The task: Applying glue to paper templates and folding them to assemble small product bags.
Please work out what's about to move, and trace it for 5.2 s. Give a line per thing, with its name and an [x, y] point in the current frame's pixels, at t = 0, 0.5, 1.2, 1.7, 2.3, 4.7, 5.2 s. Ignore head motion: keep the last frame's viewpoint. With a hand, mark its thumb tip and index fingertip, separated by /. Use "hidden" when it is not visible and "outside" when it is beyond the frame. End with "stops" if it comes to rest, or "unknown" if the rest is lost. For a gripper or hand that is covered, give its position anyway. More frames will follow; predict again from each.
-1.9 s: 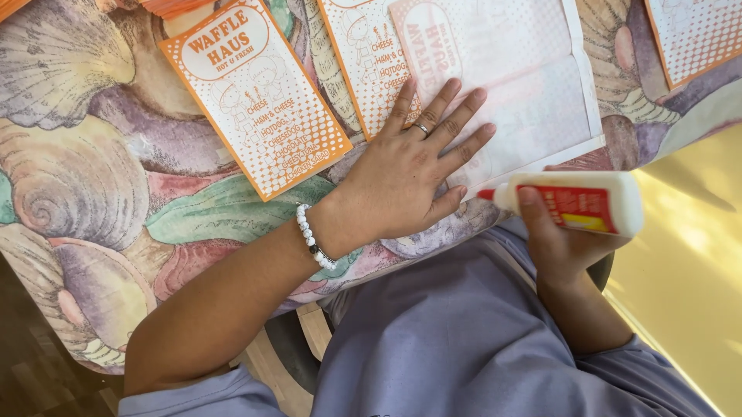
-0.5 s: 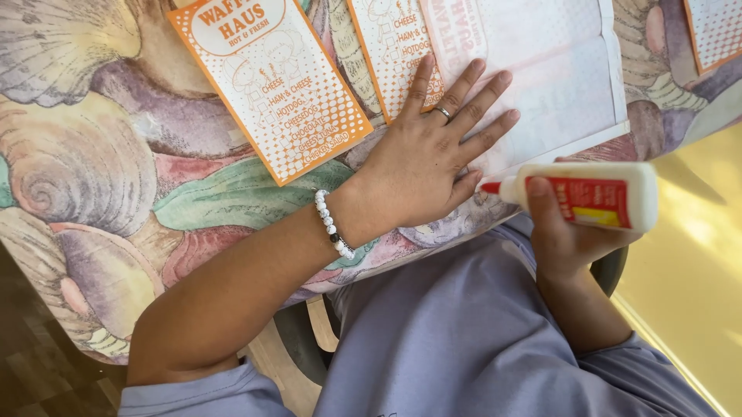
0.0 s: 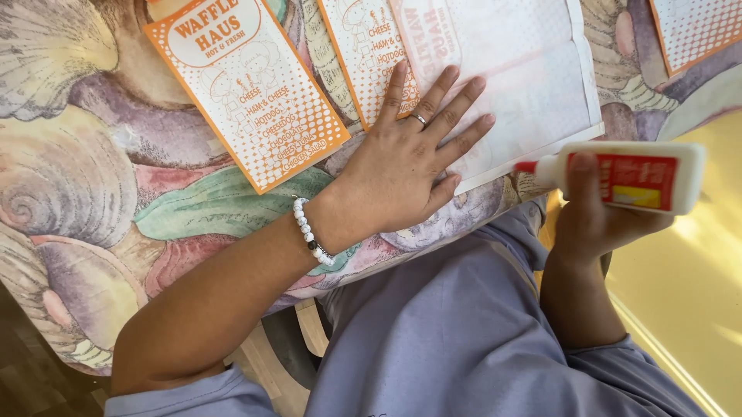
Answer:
white glue bottle with red nozzle: [620, 177] [641, 176] [649, 154] [694, 144] [726, 132] outside outside
orange and white Waffle Haus paper bag: [501, 67] [501, 70] [504, 66] [505, 65] [503, 66] [526, 93] [548, 150]
left hand: [463, 178]/[497, 117] [463, 179]/[495, 118] [463, 179]/[498, 117] [465, 180]/[498, 116] [464, 179]/[499, 116] [483, 203]/[500, 171] [500, 162]/[529, 122]
right hand: [585, 148]/[612, 168] [600, 145]/[622, 171] [620, 136]/[679, 134] [670, 122]/[728, 121] [695, 113]/[713, 134] unknown

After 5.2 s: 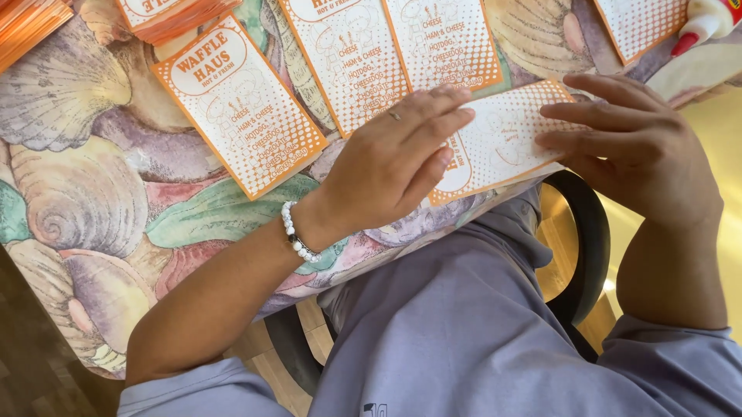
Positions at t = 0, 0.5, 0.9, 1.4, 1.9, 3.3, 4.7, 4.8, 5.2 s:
orange and white Waffle Haus paper bag: [499, 141] [505, 150] [502, 148] [524, 169] [506, 142] [436, 136] [518, 110] [530, 108] [549, 129]
left hand: [449, 153]/[470, 116] [450, 170]/[473, 129] [454, 176]/[474, 143] [497, 176]/[493, 125] [453, 150]/[455, 123] [407, 118]/[410, 108] [396, 81]/[385, 81] [398, 82]/[387, 82] [417, 115]/[407, 119]
right hand: [556, 146]/[543, 139] [548, 196]/[547, 158] [561, 197]/[610, 133] [551, 195]/[726, 80] [549, 142]/[724, 47] [494, 81]/[494, 95] [602, 95]/outside [604, 92]/outside [616, 79]/outside

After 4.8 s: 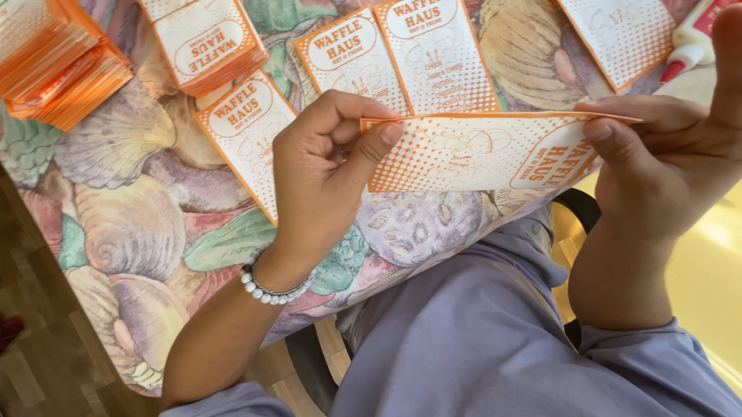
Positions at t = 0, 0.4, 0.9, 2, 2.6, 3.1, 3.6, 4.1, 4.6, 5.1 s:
white glue bottle with red nozzle: [699, 29] [699, 29] [699, 29] [699, 29] [699, 29] [709, 29] [660, 22] [581, 12] [608, 1] outside
orange and white Waffle Haus paper bag: [493, 151] [513, 165] [501, 178] [516, 181] outside [632, 8] stops
orange and white Waffle Haus paper bag: [438, 64] [438, 64] [438, 64] [438, 64] [438, 64] [438, 64] [467, 45] [486, 67] stops
left hand: [399, 124]/[390, 124] [418, 149]/[410, 152] [464, 231]/[468, 180] [477, 264]/[486, 208] [466, 119]/[455, 114] [467, 110]/[485, 84] [501, 94]/[492, 70] [495, 110]/[475, 114] stops
right hand: [590, 120]/[722, 29] [600, 108]/[693, 28] [515, 146]/[511, 129] [552, 221]/[608, 160] outside [695, 2]/[696, 31] unknown

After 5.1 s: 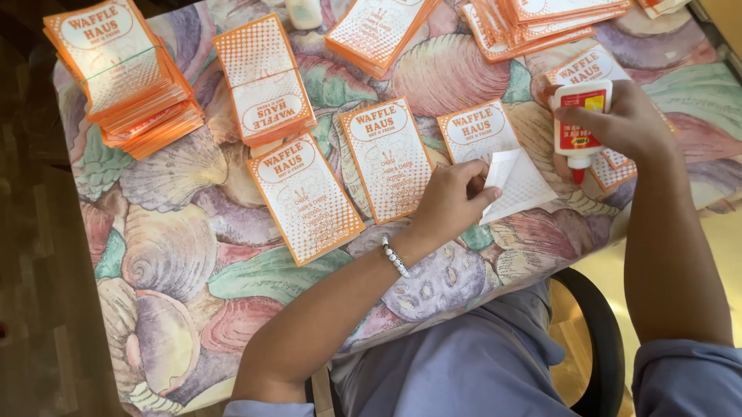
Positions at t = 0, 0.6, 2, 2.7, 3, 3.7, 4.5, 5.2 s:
white glue bottle with red nozzle: [581, 122] [546, 121] [579, 246] [647, 243] [558, 246] [524, 270] [550, 271] [513, 286]
orange and white Waffle Haus paper bag: [493, 160] [490, 160] [474, 166] [471, 187] [469, 188] [460, 189] [456, 186] [455, 184]
left hand: [500, 195]/[480, 195] [499, 192]/[481, 194] [451, 232]/[465, 202] [434, 262]/[449, 240] [420, 258]/[436, 245] [416, 273]/[435, 257] [404, 270]/[428, 260] [405, 269]/[428, 259]
right hand: [559, 117]/[559, 110] [525, 127]/[573, 123] [555, 259]/[541, 225] [616, 248]/[590, 218] [543, 248]/[593, 246] [505, 269]/[567, 273] [531, 263]/[593, 283] [499, 277]/[556, 284]

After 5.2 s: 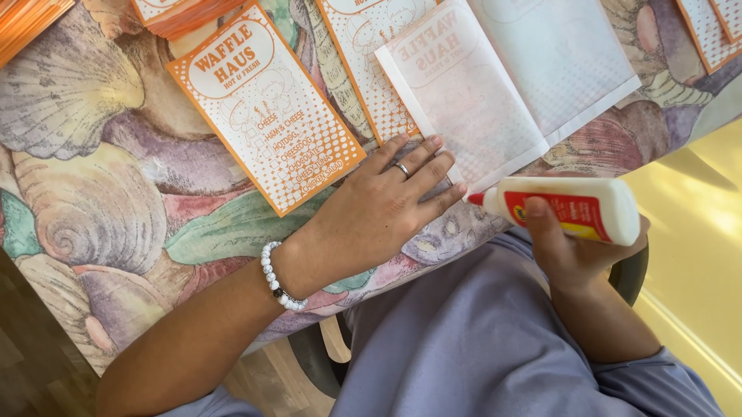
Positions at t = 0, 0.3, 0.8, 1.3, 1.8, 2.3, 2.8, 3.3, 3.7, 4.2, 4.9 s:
white glue bottle with red nozzle: [562, 208] [617, 181] [627, 177] [617, 190] [640, 175] [642, 166] [595, 174] [582, 180] [570, 180] [698, 174] [716, 175]
orange and white Waffle Haus paper bag: [508, 72] [508, 70] [506, 71] [507, 70] [509, 69] [514, 73] [517, 70] [521, 71] [518, 72] [518, 78] [506, 131]
left hand: [430, 205]/[460, 187] [429, 203]/[460, 187] [430, 202]/[459, 186] [430, 202]/[462, 186] [428, 201]/[461, 188] [436, 202]/[463, 192] [435, 205]/[468, 193] [441, 207]/[473, 193] [437, 209]/[469, 194] [472, 62]/[480, 1] [456, 198]/[490, 156]
right hand: [542, 197]/[631, 207] [597, 168]/[661, 192] [614, 162]/[683, 181] [606, 171]/[680, 198] [622, 162]/[687, 185] [621, 153]/[698, 177] [572, 168]/[649, 180] [550, 180]/[628, 192] [540, 178]/[601, 183] [693, 161]/outside [733, 164]/[737, 176]

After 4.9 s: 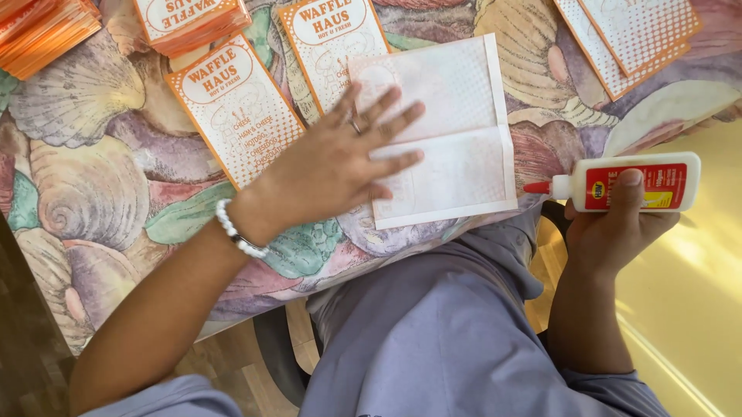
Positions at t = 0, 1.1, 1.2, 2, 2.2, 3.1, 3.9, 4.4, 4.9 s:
white glue bottle with red nozzle: [626, 184] [569, 186] [534, 187] [546, 197] [529, 201] [578, 185] [591, 185] [629, 159] [638, 154]
orange and white Waffle Haus paper bag: [435, 134] [454, 93] [449, 90] [447, 92] [448, 90] [447, 93] [449, 92] [455, 88] [453, 86]
left hand: [396, 191]/[423, 155] [446, 169]/[476, 128] [436, 178]/[464, 140] [432, 188]/[463, 143] stops
right hand: [634, 172]/[646, 186] [563, 174]/[593, 184] [528, 179]/[568, 191] [535, 184]/[583, 206] [517, 193]/[570, 209] [565, 172]/[604, 193] [588, 169]/[630, 183] [630, 143]/[633, 155] [643, 138]/[662, 149]

